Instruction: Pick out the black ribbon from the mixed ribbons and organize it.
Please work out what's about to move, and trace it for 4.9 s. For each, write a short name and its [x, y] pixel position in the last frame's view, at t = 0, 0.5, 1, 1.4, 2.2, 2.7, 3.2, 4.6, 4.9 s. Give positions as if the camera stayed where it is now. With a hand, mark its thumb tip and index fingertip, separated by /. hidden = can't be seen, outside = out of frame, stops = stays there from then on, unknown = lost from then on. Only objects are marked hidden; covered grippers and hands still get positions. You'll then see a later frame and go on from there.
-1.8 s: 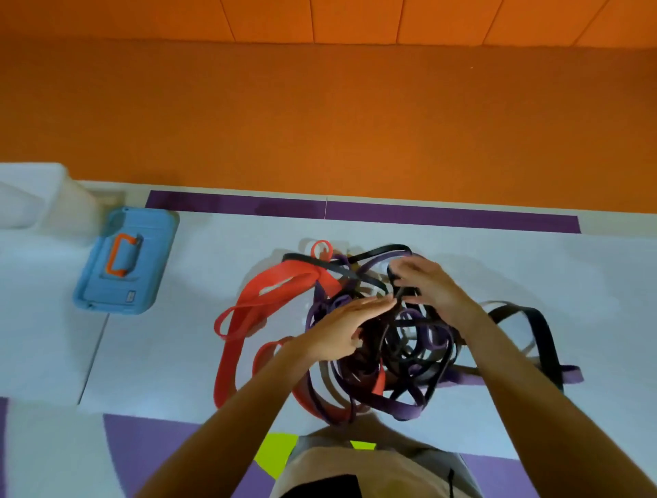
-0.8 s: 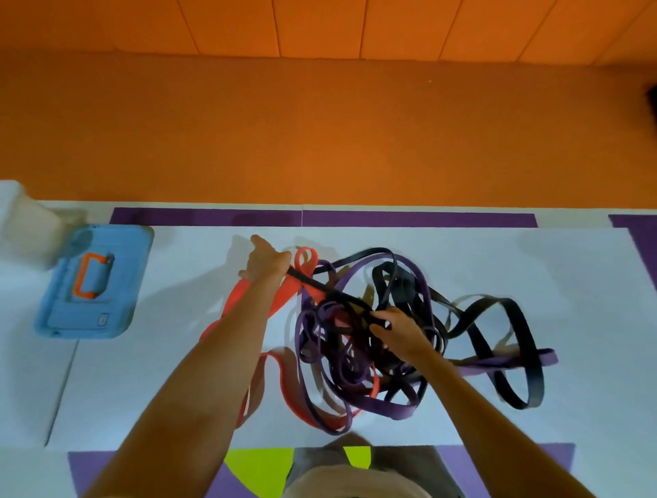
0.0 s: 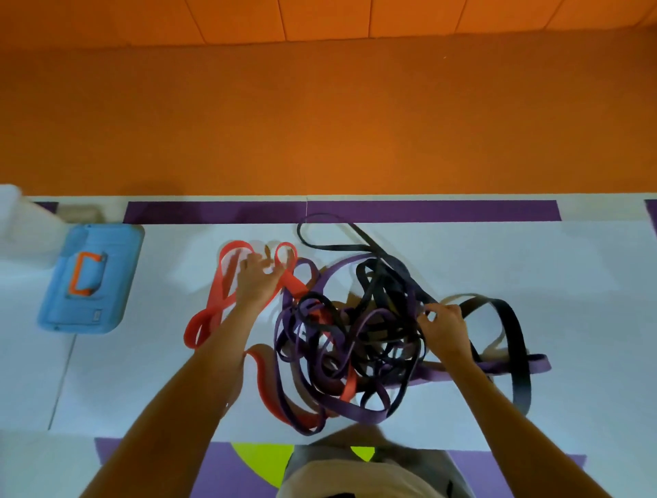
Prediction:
purple ribbon: [334, 349] [329, 350] [329, 337] [342, 330] [341, 323] [345, 328] [332, 333] [365, 322] [374, 319]
black ribbon: [388, 313] [390, 317] [384, 321] [392, 327] [397, 308] [396, 316] stops
left hand: [281, 262]/[267, 258] [286, 293]/[282, 290] [281, 335]/[273, 340] [268, 315]/[272, 317] [283, 321]/[280, 320] [287, 344]/[284, 334] [295, 373]/[295, 334] [292, 340]/[281, 328] [285, 331]/[274, 322]
right hand: [422, 315]/[425, 311] [289, 357]/[315, 312] [340, 337]/[347, 334] [388, 311]/[399, 312] [383, 318]/[388, 292] [316, 346]/[301, 338] [312, 372]/[314, 352] [394, 296]/[396, 286] [417, 278]/[412, 269]

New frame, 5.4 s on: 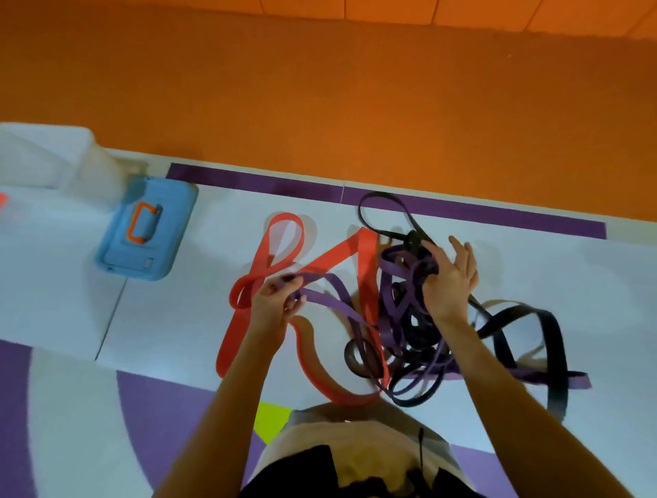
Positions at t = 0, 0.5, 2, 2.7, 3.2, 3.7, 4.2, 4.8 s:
red ribbon: [277, 303] [277, 303] [277, 299] [278, 295] [277, 300] [261, 289] [216, 275] [211, 280]
purple ribbon: [390, 313] [389, 315] [408, 317] [404, 311] [392, 315] [390, 318] [377, 320] [381, 321]
left hand: [298, 281]/[297, 278] [369, 262]/[365, 282] [277, 299]/[251, 283] [266, 288]/[265, 262] [277, 329]/[280, 291] [246, 302]/[244, 292] [211, 302]/[211, 266] [264, 323]/[259, 291]
right hand: [442, 283]/[429, 244] [362, 297]/[368, 279] [418, 321]/[424, 300] [357, 340]/[364, 319] [330, 347]/[338, 340] [326, 346]/[331, 333] [285, 345]/[296, 316] [428, 334]/[428, 320]

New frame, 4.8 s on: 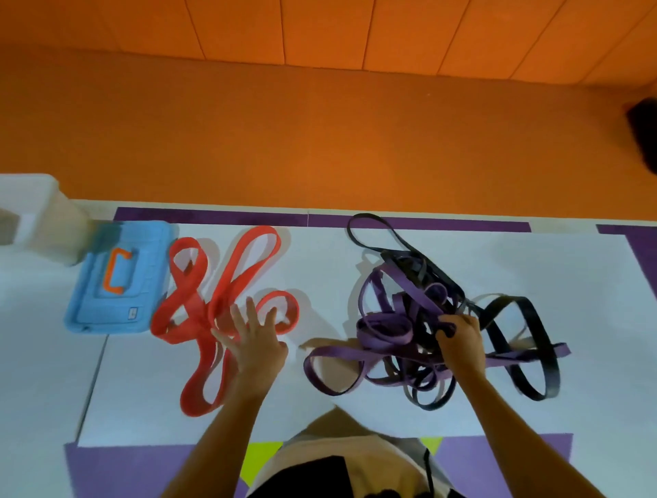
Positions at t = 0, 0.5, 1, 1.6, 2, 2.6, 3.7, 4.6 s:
purple ribbon: [395, 331] [395, 336] [388, 338] [366, 336] [370, 343] [372, 344] [360, 333] [363, 345]
black ribbon: [436, 313] [455, 301] [444, 305] [430, 320] [440, 331] [433, 326] [430, 317] [433, 331]
left hand: [283, 353]/[272, 321] [410, 316]/[374, 304] [379, 334]/[361, 301] [340, 311]/[342, 280] [346, 323]/[348, 298] [385, 295]/[372, 278] [382, 349]/[378, 344] [387, 319]/[378, 328]
right hand: [442, 334]/[438, 321] [430, 327]/[421, 321] [447, 326]/[449, 316] [454, 371]/[461, 365] [503, 366]/[514, 358] [453, 338]/[462, 318] [409, 347]/[403, 343] [425, 323]/[419, 313]

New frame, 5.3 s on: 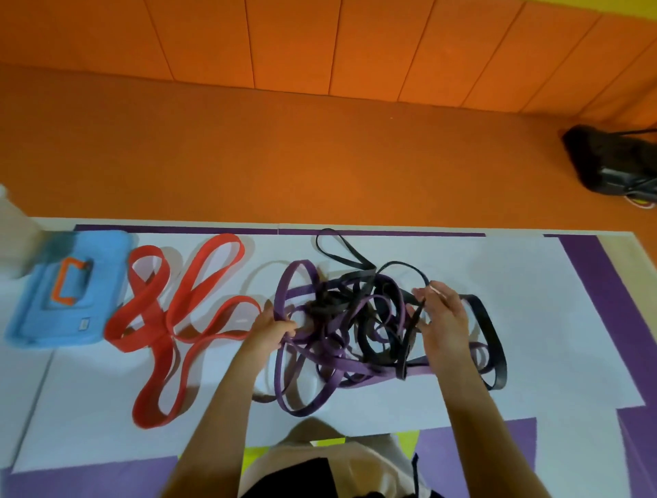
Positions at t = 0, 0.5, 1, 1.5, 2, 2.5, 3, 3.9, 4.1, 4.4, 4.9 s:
purple ribbon: [318, 344] [313, 340] [310, 342] [314, 341] [310, 341] [310, 341] [320, 339] [308, 339] [304, 339] [311, 340] [325, 346]
left hand: [294, 330]/[290, 321] [316, 329]/[293, 315] [322, 338]/[274, 320] [357, 329]/[347, 306] [342, 327]/[346, 308] [347, 323]/[351, 297] [357, 326]/[351, 313] [313, 333]/[286, 316] [321, 363]/[297, 330] [330, 358]/[304, 322] [337, 368]/[318, 339]
right hand: [420, 295]/[426, 289] [365, 318]/[381, 288] [389, 337]/[384, 315] [396, 341]/[398, 314] [401, 349]/[403, 335] [410, 335]/[405, 329] [425, 319]/[423, 304] [407, 319]/[414, 300] [381, 336]/[380, 307] [366, 377]/[369, 344] [371, 357]/[363, 347]

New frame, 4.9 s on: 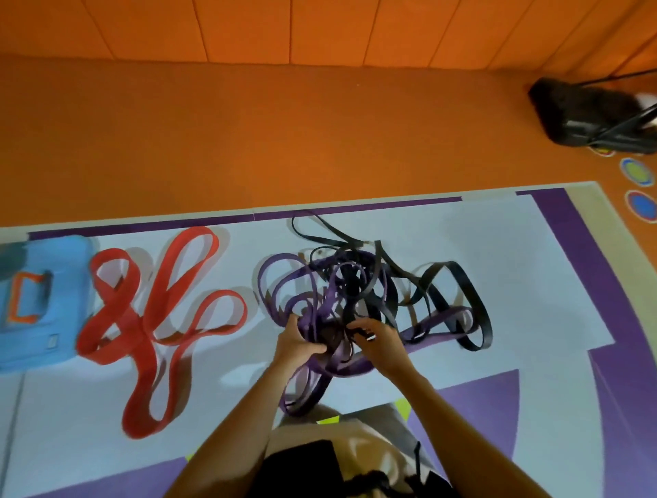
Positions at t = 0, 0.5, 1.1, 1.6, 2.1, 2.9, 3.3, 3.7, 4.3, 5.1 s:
purple ribbon: [313, 329] [299, 330] [291, 329] [291, 329] [291, 329] [291, 329] [295, 324] [289, 317] [286, 325] [293, 325]
black ribbon: [372, 293] [372, 297] [389, 288] [393, 282] [407, 269] [414, 268] [433, 274] [428, 283] [424, 289] [400, 299]
left hand: [326, 350]/[305, 323] [301, 335]/[286, 297] [388, 316]/[385, 296] [388, 333]/[400, 309] [424, 285]/[426, 276] [378, 291]/[360, 280] [363, 277]/[365, 277] [359, 270]/[358, 278] [337, 275]/[338, 274] [281, 305]/[278, 284]
right hand: [359, 335]/[351, 327] [422, 307]/[420, 294] [491, 310]/[493, 299] [485, 269]/[473, 253] [446, 277]/[446, 264] [456, 246]/[451, 242] [476, 253]/[465, 254] [487, 258]/[485, 271] [453, 272]/[446, 263] [423, 276]/[419, 266]

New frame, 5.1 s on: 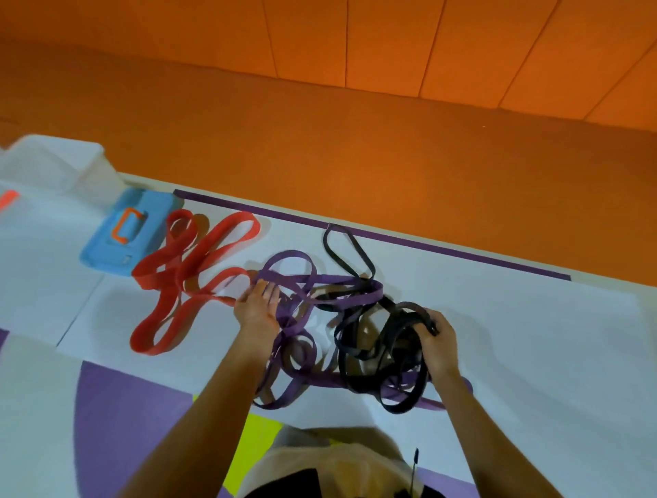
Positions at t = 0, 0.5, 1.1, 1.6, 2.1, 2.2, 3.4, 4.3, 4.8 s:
black ribbon: [382, 339] [372, 333] [381, 332] [377, 320] [364, 327] [362, 325] [391, 330] [450, 326] [425, 341]
left hand: [262, 292]/[271, 275] [346, 289]/[350, 286] [345, 268]/[346, 265] [310, 248]/[309, 242] [295, 236]/[295, 232] [291, 231]/[290, 226] [293, 317]/[299, 311] [343, 372]/[349, 339] [373, 347]/[371, 343]
right hand: [417, 326]/[416, 314] [403, 319]/[400, 303] [416, 321]/[406, 289] [335, 277]/[348, 278] [349, 306]/[349, 295] [358, 311]/[357, 298] [342, 371]/[381, 318] [487, 330]/[496, 305] [436, 368]/[437, 331]

